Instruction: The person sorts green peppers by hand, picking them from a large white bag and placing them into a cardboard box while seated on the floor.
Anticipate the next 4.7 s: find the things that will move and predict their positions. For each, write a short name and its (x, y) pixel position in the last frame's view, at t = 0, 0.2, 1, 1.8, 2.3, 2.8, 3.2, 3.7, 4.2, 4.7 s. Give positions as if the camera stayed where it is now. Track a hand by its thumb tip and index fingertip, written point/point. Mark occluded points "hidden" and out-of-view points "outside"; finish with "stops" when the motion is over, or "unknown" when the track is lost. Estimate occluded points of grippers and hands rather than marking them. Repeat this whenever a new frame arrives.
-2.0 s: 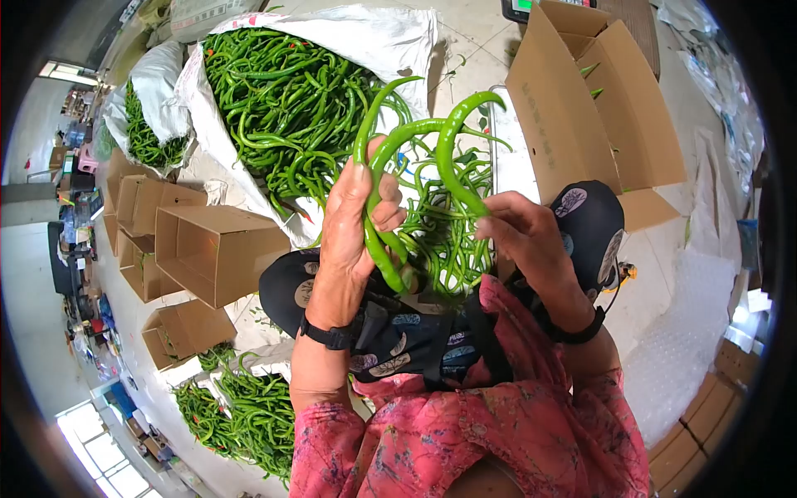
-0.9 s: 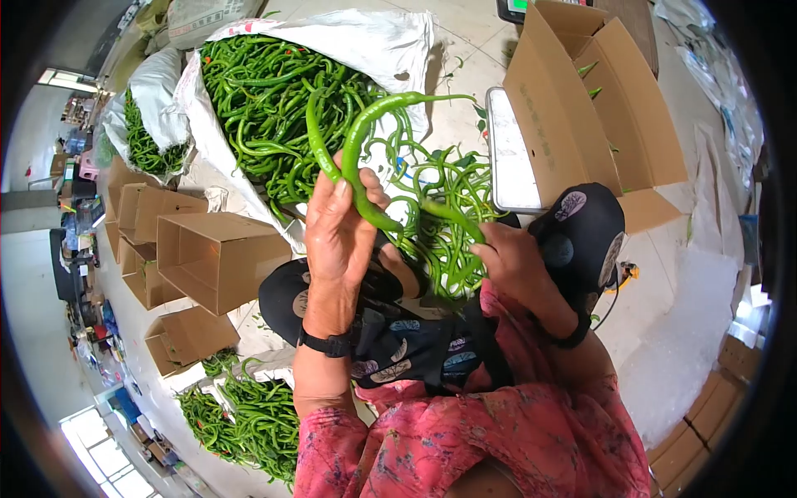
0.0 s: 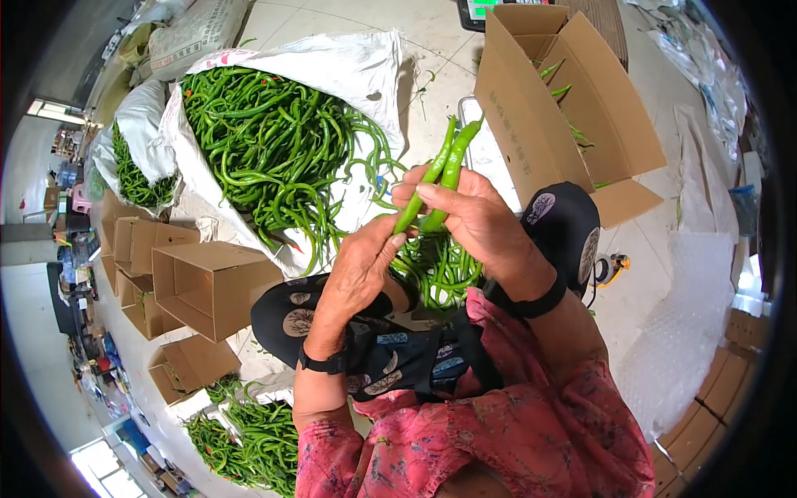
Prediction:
bunch of thin curly green peppers: (438, 264) (438, 264) (438, 264) (435, 223) (419, 221) (366, 317) (347, 337) (235, 466) (296, 474) (278, 458)
left hand: (402, 235)/(408, 220) (408, 244)/(409, 222) (356, 346)/(350, 335) (444, 248)/(420, 216) (447, 278)/(415, 249) (401, 297)/(381, 280) (351, 368)/(339, 344) (257, 494)/(235, 486) (332, 495)/outside outside
right hand: (427, 185)/(405, 178) (424, 187)/(410, 183) (458, 259)/(466, 251) (461, 261)/(471, 251) (441, 258)/(435, 255) (450, 268)/(446, 270) (447, 265)/(444, 267) (441, 264)/(440, 266) (453, 254)/(453, 256) (463, 255)/(462, 254)

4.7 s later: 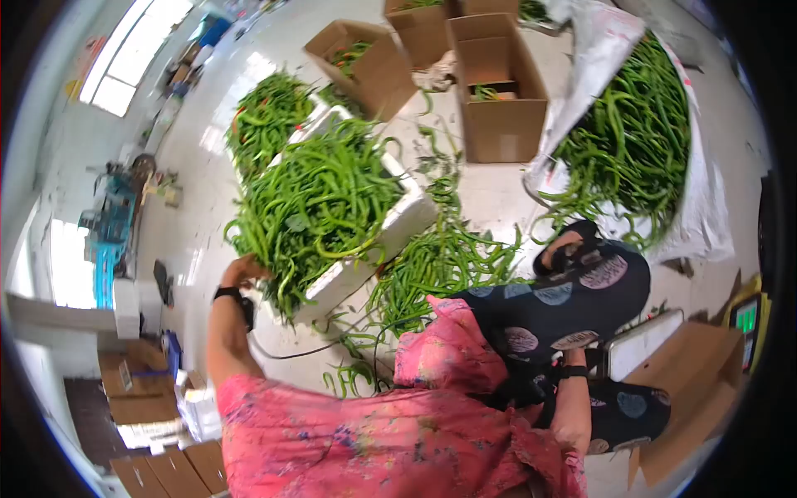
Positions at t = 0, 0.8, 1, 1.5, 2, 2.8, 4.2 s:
handful of long green peppers: hidden hidden hidden hidden (625, 161) (633, 175) (708, 159)
left hand: (266, 271)/(253, 254) (592, 157)/(606, 148) (585, 154)/(600, 143) (597, 170)/(613, 155) (616, 171)/(632, 162) (618, 193)/(639, 181) (714, 153)/(709, 139)
right hand: (566, 339)/(564, 337) (571, 307)/(564, 308) (566, 305)/(559, 306) (561, 302)/(556, 301) (566, 296)/(561, 297) (570, 293)/(564, 294) (623, 288)/(616, 282)

